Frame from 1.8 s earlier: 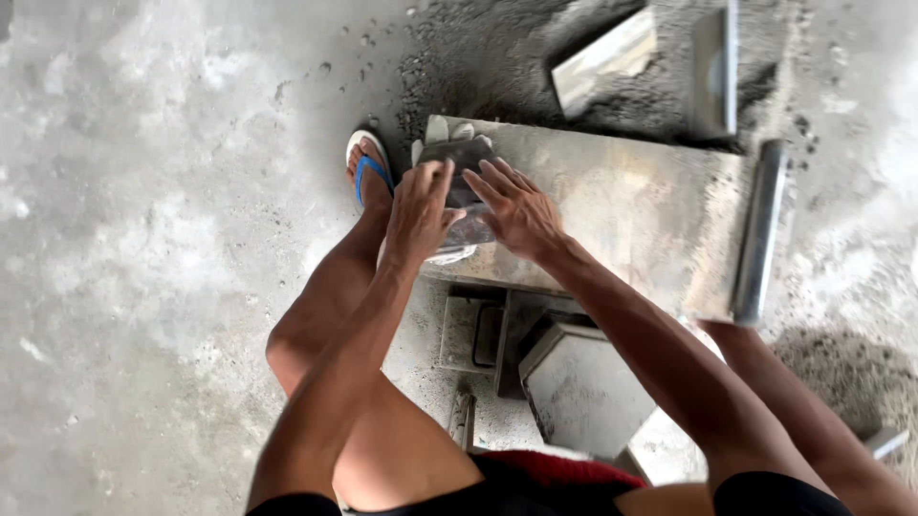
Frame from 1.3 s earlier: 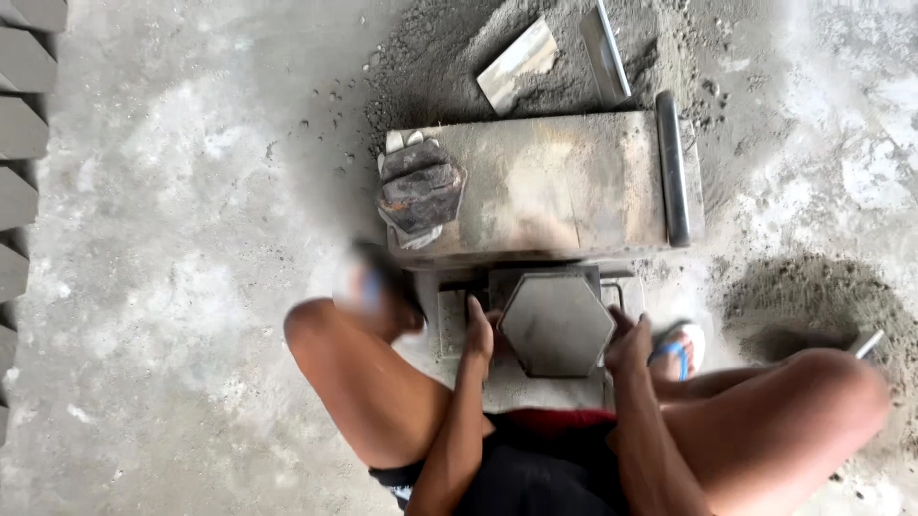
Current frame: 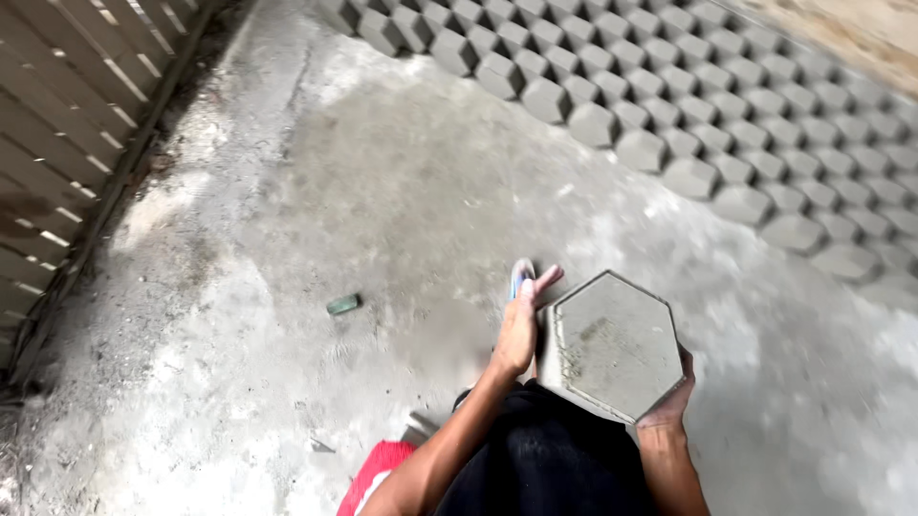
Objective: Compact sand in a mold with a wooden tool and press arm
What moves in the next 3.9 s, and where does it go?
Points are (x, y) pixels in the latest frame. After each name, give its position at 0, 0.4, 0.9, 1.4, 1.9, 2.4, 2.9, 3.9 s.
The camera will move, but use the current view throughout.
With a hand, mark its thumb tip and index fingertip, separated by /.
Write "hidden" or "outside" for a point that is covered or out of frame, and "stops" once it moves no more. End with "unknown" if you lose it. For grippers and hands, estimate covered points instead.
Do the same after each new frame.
hexagonal concrete paver: (617, 347) (477, 81) outside (425, 68) (433, 85) (435, 91) (432, 94) hidden
black hexagonal base plate: hidden hidden hidden (413, 80) (426, 91) (427, 96) (423, 90) (441, 222)
left hand: (531, 284)/(561, 268) (376, 41)/(411, 25) outside (403, 54)/(411, 70) (411, 71)/(415, 81) (412, 85)/(414, 90) (405, 63)/(409, 71) (470, 186)/(466, 193)
right hand: (655, 342)/(627, 340) (539, 84)/(519, 90) (438, 6)/(440, 7) (448, 73)/(445, 74) (457, 84)/(453, 87) (458, 83)/(454, 86) (447, 102)/(446, 100) (429, 266)/(431, 265)

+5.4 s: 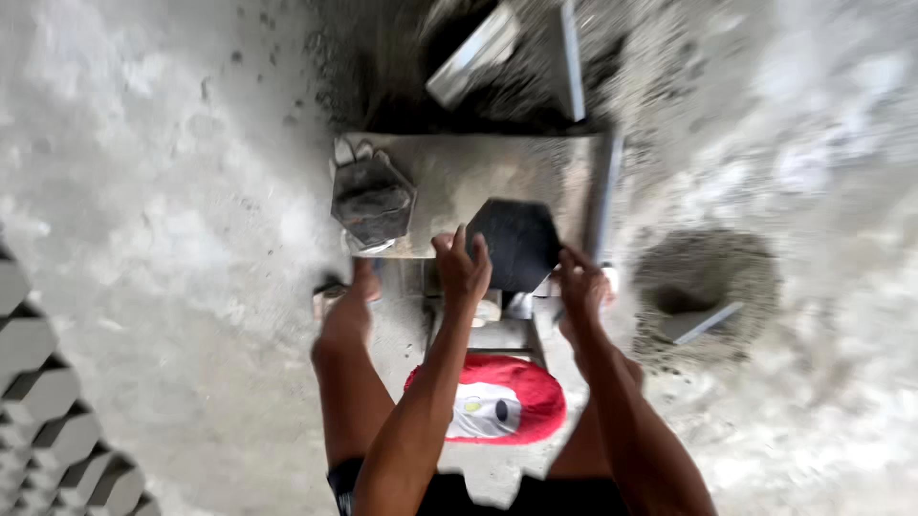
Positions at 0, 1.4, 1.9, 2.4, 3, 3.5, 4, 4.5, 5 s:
black hexagonal base plate: (512, 244) (504, 216) (504, 216) (504, 216) hidden hidden hidden hidden hidden
square metal mold with hexagonal cavity: (485, 298) (503, 232) (514, 213) (514, 194) (508, 212) stops
cement-stained metal scraper: (472, 54) (472, 54) (472, 54) (472, 54) (472, 54) (497, 35) outside (420, 79) (443, 61)
shiny metal scraper: (565, 60) (565, 60) (565, 60) (565, 60) (565, 60) (619, 35) (606, 32) (570, 59) (567, 49)
left hand: (478, 246)/(462, 234) (404, 226)/(397, 218) (463, 213)/(437, 194) (461, 214)/(442, 203) (445, 168)/(418, 144) (494, 27)/(490, 21) outside/(439, 23) (427, 82)/(418, 75) (443, 70)/(445, 63)
right hand: (561, 267)/(563, 268) (606, 219)/(588, 238) (613, 194)/(600, 203) (617, 193)/(612, 200) (612, 170)/(616, 160) (629, 31)/(639, 17) (603, 63)/(611, 52) (570, 69)/(568, 80) (560, 69)/(564, 63)

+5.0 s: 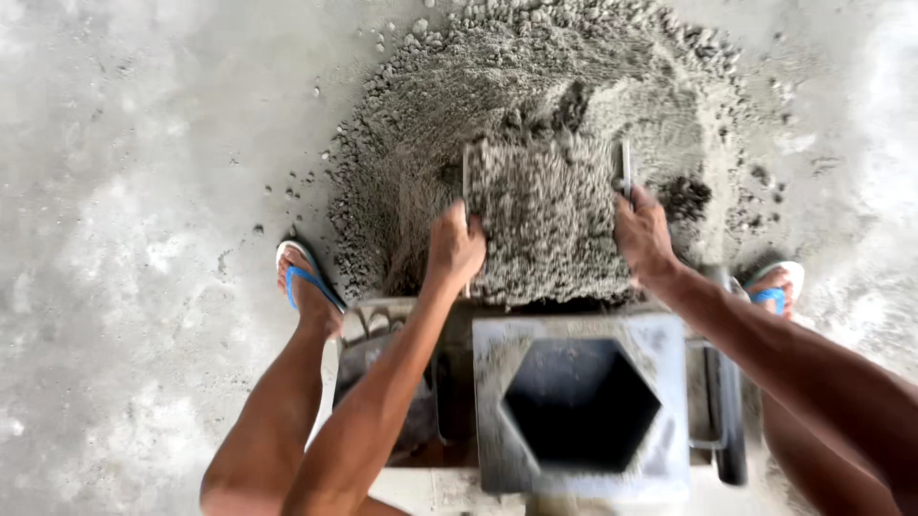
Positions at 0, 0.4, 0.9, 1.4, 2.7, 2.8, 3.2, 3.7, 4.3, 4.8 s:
cement-stained metal scraper: (468, 208) (484, 249) (480, 324) (536, 360) (462, 431) (466, 450) (476, 422) (472, 413) (539, 373) (538, 336)
shiny metal scraper: (624, 179) (715, 256) (611, 347) (616, 388) (534, 259) (553, 254) (545, 252) (545, 270) (600, 370) (595, 442)
left hand: (468, 217)/(470, 210) (496, 290)/(495, 274) (477, 345)/(459, 320) (541, 420)/(516, 354) (471, 467)/(445, 439) (472, 496)/(447, 460) (480, 465)/(447, 438) (481, 434)/(457, 387) (560, 448)/(525, 380) (512, 415)/(534, 359)
right hand: (615, 203)/(615, 197) (690, 261)/(682, 281) (654, 352)/(627, 325) (640, 436)/(622, 354) (553, 266)/(541, 246) (567, 257)/(557, 230) (556, 256)/(565, 258) (569, 259)/(544, 243) (615, 447)/(618, 376) (662, 457)/(637, 434)

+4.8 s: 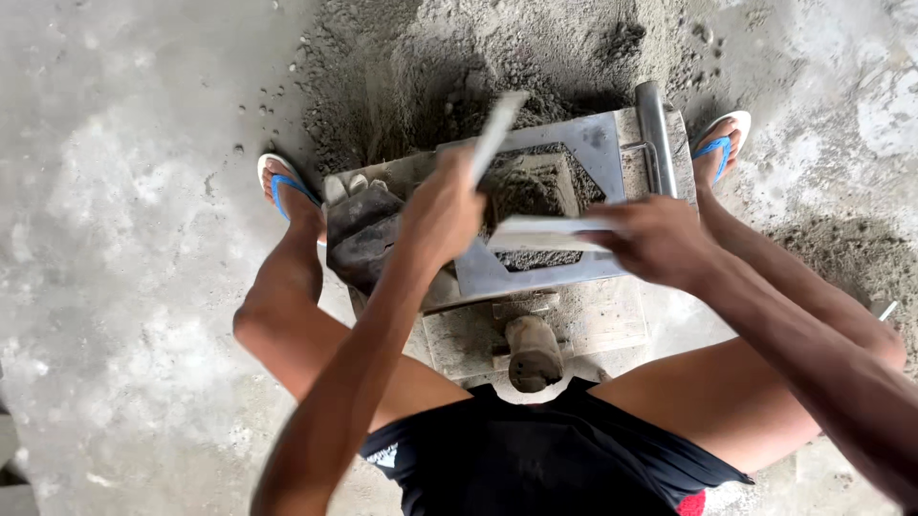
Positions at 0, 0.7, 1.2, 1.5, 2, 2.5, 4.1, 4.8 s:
cement-stained metal scraper: (492, 140) (500, 45) (490, 54) stops
shiny metal scraper: (552, 234) (544, 25) (575, 42) stops
wooden hexagonal tamper: hidden (376, 406) (376, 406) (376, 406) (298, 406) (551, 175) (551, 199) (554, 188)
steel pipe: (657, 151) (657, 151) (657, 151) (657, 151) (657, 151) (657, 151) (601, 266) (669, 182)
left hand: (478, 214)/(492, 163) (472, 75)/(467, 47) (272, 219)/(240, 190) (325, 389)/(293, 386) (309, 401)/(292, 387) (585, 176)/(553, 126) (508, 216)/(504, 169) (558, 209)/(540, 160)
right hand: (607, 233)/(587, 222) (573, 41)/(585, 29) (367, 147)/(364, 139) (259, 400)/(254, 395) (453, 229)/(445, 229) (665, 144)/(679, 139) (568, 206)/(574, 252) (654, 179)/(673, 159)

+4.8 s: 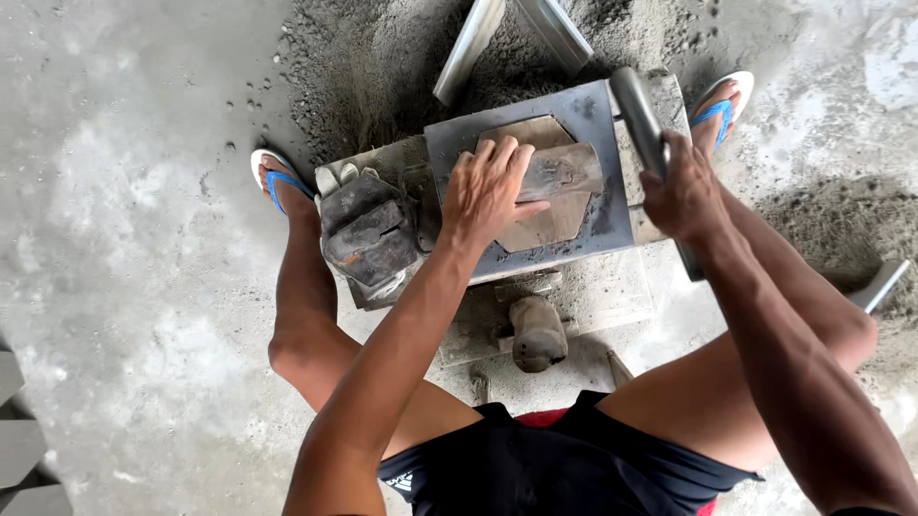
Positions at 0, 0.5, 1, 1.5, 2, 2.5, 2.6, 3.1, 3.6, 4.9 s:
wooden hexagonal tamper: (539, 182) (523, 193) (255, 397) (342, 423) stops
steel pipe: (657, 169) (620, 154) stops
wide flat steel trowel: (879, 287) (879, 287) (879, 287) (879, 287) (879, 287) (879, 287) (879, 287) (823, 358) (759, 319) (530, 78)
left hand: (544, 203)/(522, 156) (527, 202)/(516, 159) (289, 384)/(219, 378) (330, 380)/(315, 365) (493, 215)/(438, 190) outside outside outside outside (432, 216)/(417, 177)
right hand: (640, 167)/(659, 145) (560, 198)/(532, 150) (261, 396)/(200, 391) (306, 415)/(279, 413) (537, 142)/(561, 89) outside outside (797, 364)/(802, 366) (751, 314)/(744, 316) (556, 33)/(546, 18)

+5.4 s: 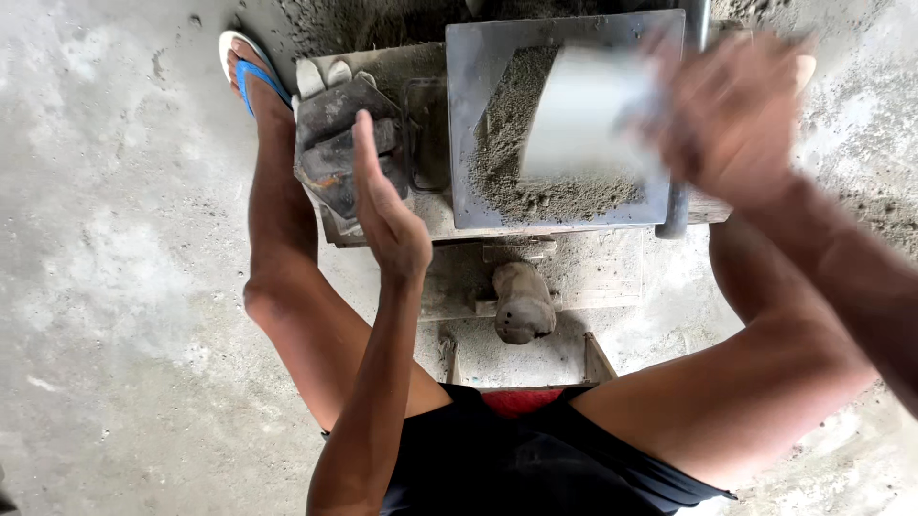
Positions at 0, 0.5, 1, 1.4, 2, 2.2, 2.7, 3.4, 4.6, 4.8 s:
dark hexagonal press plate with handle: (344, 148) (344, 148) (344, 148) (344, 148) (344, 148) (344, 148) (344, 148) (344, 148) (530, 127) (576, 124)
wide flat steel trowel: (595, 115) (559, 101) outside (632, 118) (532, 116) (626, 102) outside hidden (870, 306) (870, 306)
left hand: (377, 178)/(366, 122) (480, 113)/(473, 62) (510, 101)/(502, 45) (517, 106)/(513, 52) (509, 100)/(484, 43) (579, 5)/outside outside (729, 110)/(728, 99) (555, 166)/(532, 110) (600, 167)/(577, 119)
right hand: (681, 70)/(673, 41) (564, 85)/(611, 19) outside (674, 136)/(693, 124) (558, 129)/(564, 177) (669, 106)/(651, 137) outside (805, 121)/(794, 98) (711, 148)/(713, 145) (707, 156)/(708, 151)

